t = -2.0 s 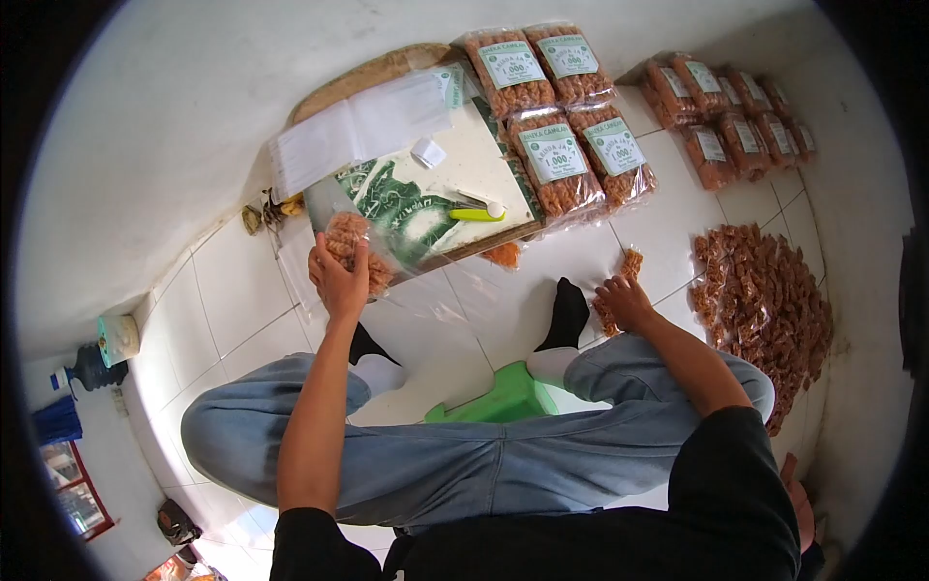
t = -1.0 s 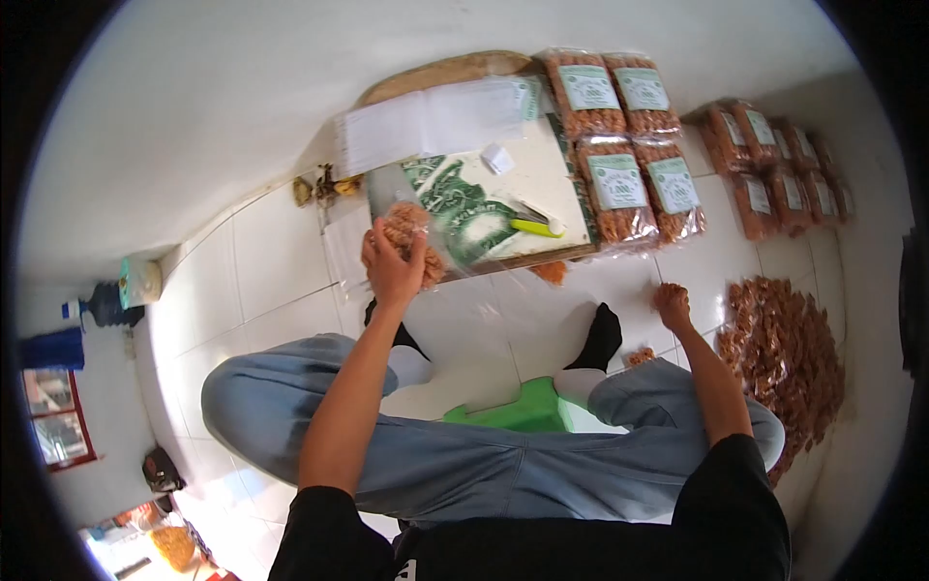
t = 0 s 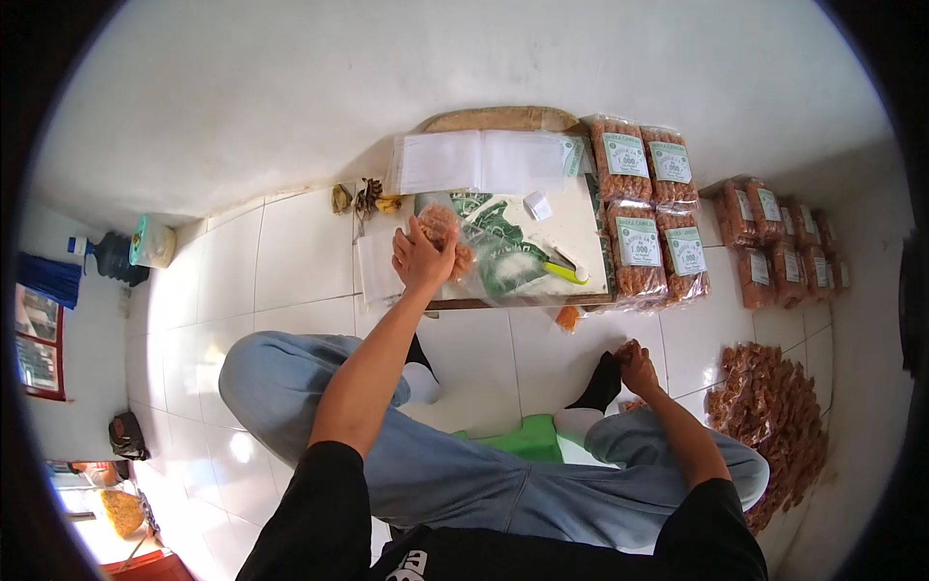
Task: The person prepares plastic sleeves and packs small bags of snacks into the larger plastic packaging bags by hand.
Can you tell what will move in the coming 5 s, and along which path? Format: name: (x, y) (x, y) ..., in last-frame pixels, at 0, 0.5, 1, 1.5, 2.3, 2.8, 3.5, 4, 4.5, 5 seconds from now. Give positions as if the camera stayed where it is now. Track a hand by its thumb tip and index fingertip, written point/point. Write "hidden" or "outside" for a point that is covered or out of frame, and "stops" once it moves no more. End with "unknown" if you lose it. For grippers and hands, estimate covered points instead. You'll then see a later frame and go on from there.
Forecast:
bunch of small snack packets: (623, 353) (605, 345) (579, 334) (571, 317) (503, 277) (500, 265) (491, 257) (483, 251) (483, 247) (478, 244)
left hand: (457, 230)/(410, 217) (565, 311)/(545, 276) (556, 315)/(552, 309) (551, 308)/(550, 301) (539, 328)/(537, 322) (466, 245)/(463, 241) (477, 263)/(460, 237) (483, 267)/(456, 226) (464, 234)/(435, 204) (453, 230)/(419, 212)
right hand: (625, 360)/(625, 346) (628, 357)/(636, 339) (584, 348)/(584, 322) (559, 310)/(556, 308) (504, 268)/(492, 250) (520, 266)/(504, 245) (504, 269)/(497, 271) (500, 268)/(498, 273) (500, 258)/(506, 259) (493, 255)/(494, 259)

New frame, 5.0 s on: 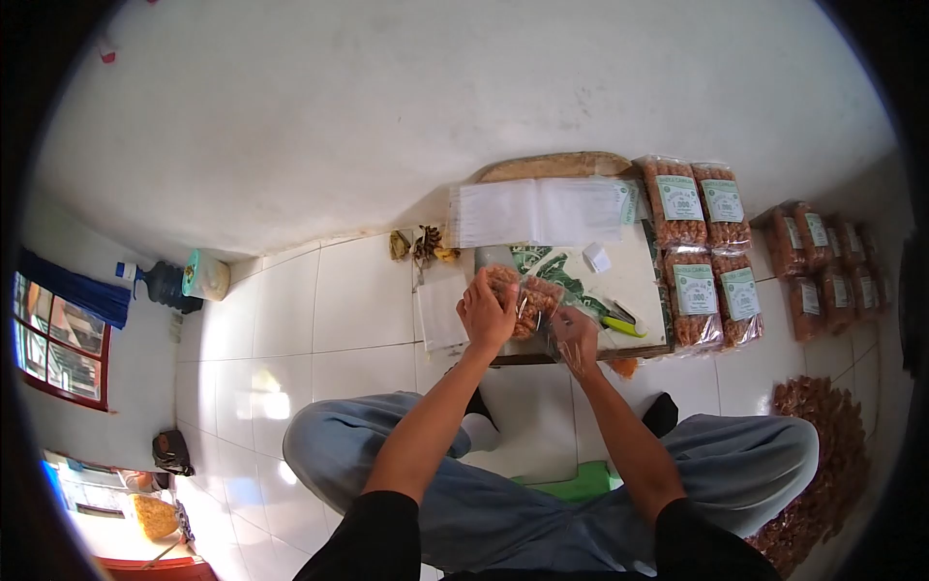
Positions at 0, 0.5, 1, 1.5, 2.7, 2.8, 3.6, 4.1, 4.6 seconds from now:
bunch of small snack packets: (539, 299) (536, 301) (532, 305) (527, 302) (528, 311) (528, 314) (530, 314) (534, 310) (529, 317)
left hand: (514, 287)/(479, 268) (537, 303)/(497, 259) (542, 310)/(494, 260) (542, 316)/(494, 261) (526, 353)/(525, 275) (521, 351)/(524, 274) (517, 354)/(525, 275) (522, 349)/(523, 274) (524, 349)/(524, 273)
right hand: (554, 311)/(555, 314) (548, 311)/(540, 316) (552, 300)/(546, 300) (544, 305)/(545, 294) (549, 311)/(542, 307) (548, 315)/(540, 309) (543, 322)/(541, 312) (529, 337)/(540, 318) (531, 341)/(538, 295)

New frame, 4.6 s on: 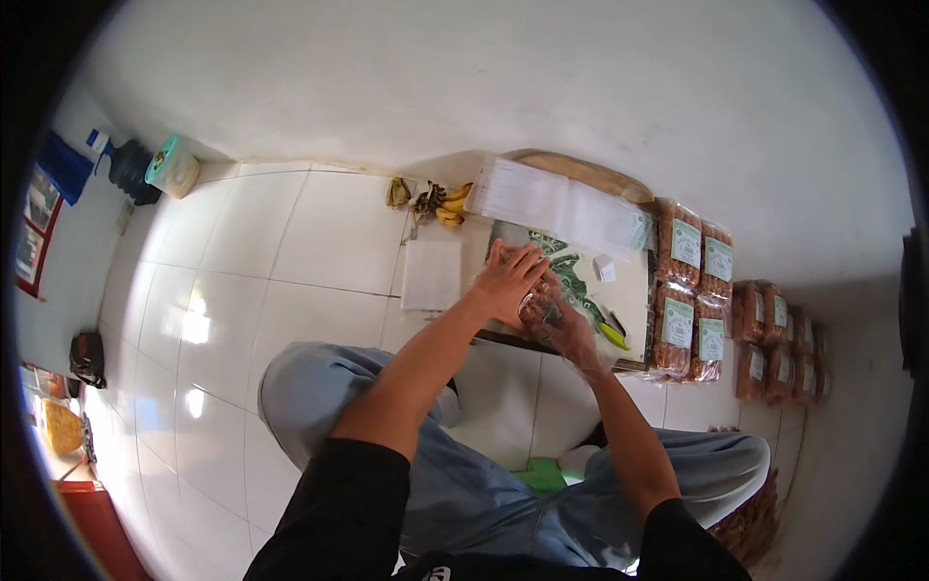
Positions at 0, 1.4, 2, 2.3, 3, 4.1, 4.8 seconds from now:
bunch of small snack packets: hidden hidden hidden hidden (678, 472) (638, 420) (632, 418)
left hand: (522, 332)/(546, 260) (535, 328)/(588, 273) (603, 283)/(605, 218) (565, 261)/(554, 203) (560, 268)/(548, 215) (554, 316)/(539, 249) (522, 307)/(501, 243)
right hand: (536, 326)/(553, 284) (652, 457)/(673, 454) (651, 457)/(672, 466) (680, 469)/(697, 461) (676, 465)/(682, 456) (636, 430)/(647, 399) (621, 419)/(625, 398)

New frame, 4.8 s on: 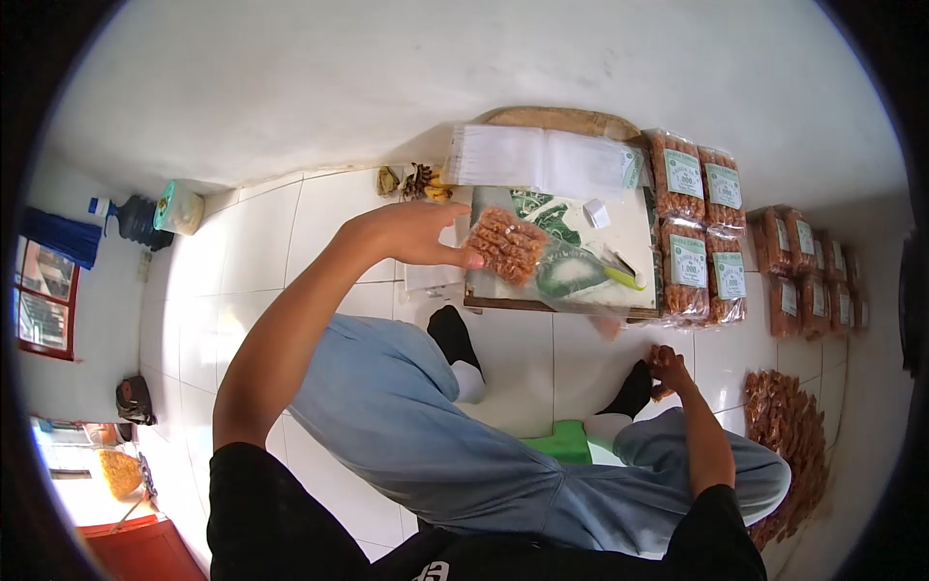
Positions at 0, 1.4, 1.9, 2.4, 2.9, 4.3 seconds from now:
bunch of small snack packets: (660, 370) (617, 215) (596, 148) (613, 135) (613, 132) (625, 123)
left hand: (479, 268)/(460, 208) (637, 240)/(630, 170) (603, 149)/(575, 129) (601, 127)/(588, 118) (575, 97)/(610, 102) (601, 90)/(586, 98)
right hand: (650, 372)/(650, 350) (628, 262)/(631, 185) (650, 163)/(651, 139) (656, 140)/(663, 109) (643, 156)/(640, 138) (598, 153)/(641, 101)

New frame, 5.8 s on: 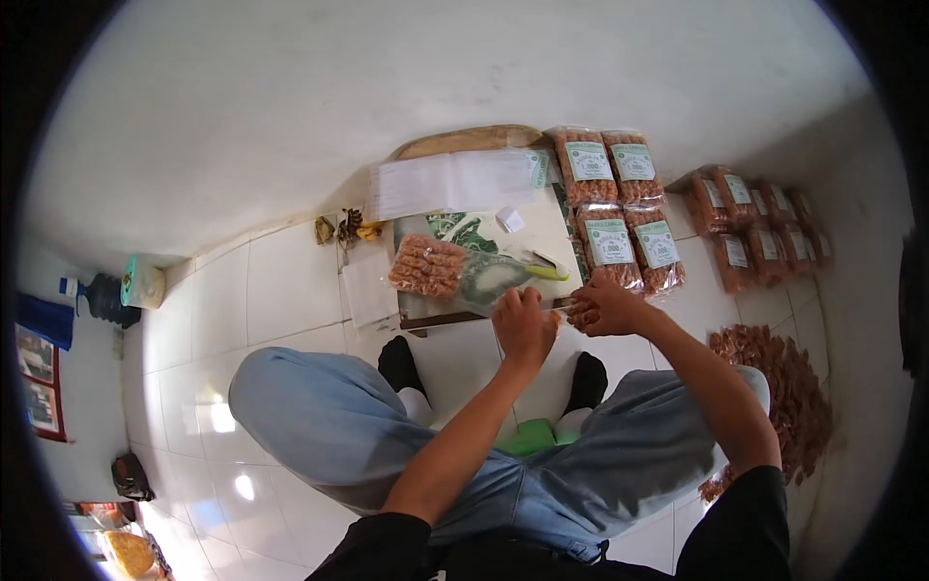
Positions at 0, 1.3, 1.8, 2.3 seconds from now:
bunch of small snack packets: (584, 312) (525, 300) (503, 301) (495, 305)
left hand: (551, 315)/(535, 298) (528, 327)/(524, 323) (527, 334)/(524, 329) (533, 336)/(529, 330)
right hand: (586, 332)/(578, 299) (538, 285)/(519, 291) (517, 286)/(493, 291) (504, 288)/(490, 292)

